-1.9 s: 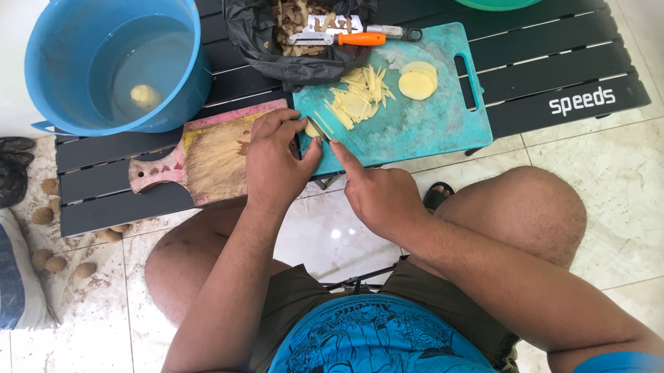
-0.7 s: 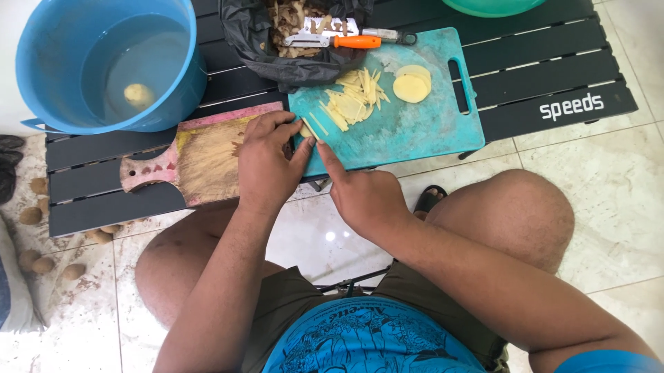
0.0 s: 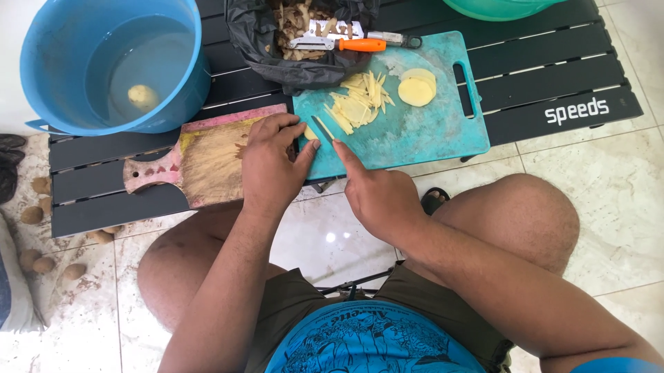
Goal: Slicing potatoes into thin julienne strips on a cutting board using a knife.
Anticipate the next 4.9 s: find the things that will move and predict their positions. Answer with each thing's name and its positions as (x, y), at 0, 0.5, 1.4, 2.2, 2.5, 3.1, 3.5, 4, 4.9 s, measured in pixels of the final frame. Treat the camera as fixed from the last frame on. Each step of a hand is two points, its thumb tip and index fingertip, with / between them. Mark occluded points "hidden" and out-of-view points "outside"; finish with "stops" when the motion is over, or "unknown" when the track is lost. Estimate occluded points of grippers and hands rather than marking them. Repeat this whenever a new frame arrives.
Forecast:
right hand: (355, 180)/(339, 143) (352, 188)/(336, 150) (350, 183)/(333, 147) (353, 190)/(334, 152) (348, 190)/(330, 155) (348, 184)/(332, 143) (350, 188)/(333, 151) (353, 190)/(333, 151) (343, 183)/(330, 144)

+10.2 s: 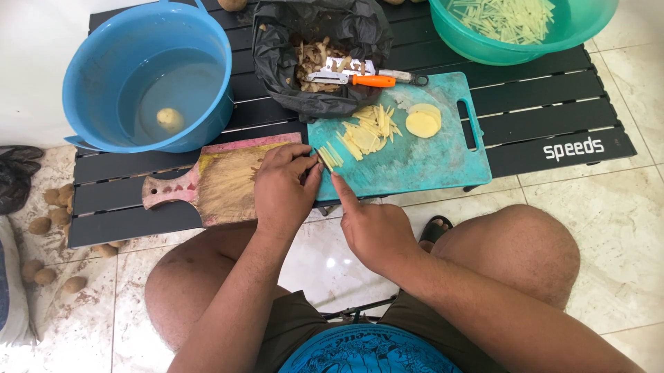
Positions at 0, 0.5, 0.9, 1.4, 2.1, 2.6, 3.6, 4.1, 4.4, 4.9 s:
small orange-handled knife: (326, 164) (323, 160) (326, 162) (326, 163) (325, 164) (332, 154) (348, 167) (360, 163) (359, 180) (370, 179)
left hand: (318, 166)/(316, 157) (317, 165)/(316, 157) (316, 165)/(315, 156) (316, 164)/(316, 157) (316, 165)/(317, 158) (315, 164)/(315, 158) (320, 161)/(336, 149) (318, 156)/(328, 138) (408, 137)/(416, 120) (410, 134)/(419, 100)
right hand: (350, 217)/(337, 177) (348, 209)/(336, 170) (352, 211)/(338, 172) (351, 214)/(337, 176) (347, 214)/(335, 175) (354, 204)/(342, 165) (376, 198)/(355, 171) (382, 189)/(370, 162) (369, 195)/(360, 176) (377, 192)/(369, 179)

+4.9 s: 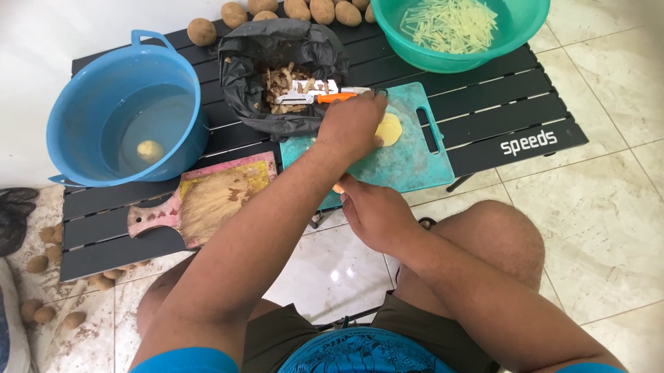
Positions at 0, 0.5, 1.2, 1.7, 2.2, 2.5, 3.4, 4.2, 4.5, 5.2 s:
small orange-handled knife: (338, 188) (333, 167) (326, 179) (314, 173) (310, 173) (311, 174) (314, 175) (311, 178) (306, 173) (310, 179)
round potato slice: (385, 130) (293, 156) (298, 180) stops
left hand: (377, 141)/(381, 110) (291, 161)/(291, 143) (309, 185)/(290, 174) (306, 193)/(295, 167) stops
right hand: (345, 199)/(338, 187) (355, 189)/(342, 167) (350, 201)/(334, 179) (342, 208)/(326, 180) (340, 210)/(323, 180) (339, 211)/(324, 181) (341, 216)/(323, 184) (337, 221)/(320, 188) (332, 211)/(315, 181) (336, 218)/(318, 185)

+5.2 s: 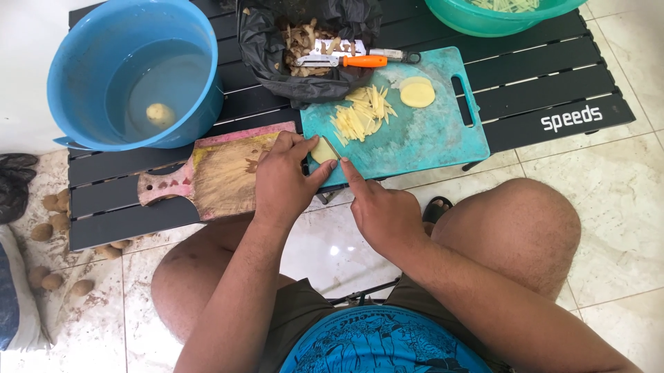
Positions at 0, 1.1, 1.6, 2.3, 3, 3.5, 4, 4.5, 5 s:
right hand: (363, 194)/(345, 159) (361, 198)/(345, 164) (354, 196)/(339, 162) (359, 190)/(346, 157) (357, 200)/(343, 164) (346, 191)/(334, 155) (361, 198)/(344, 167) (353, 201)/(339, 166) (348, 190)/(336, 154)

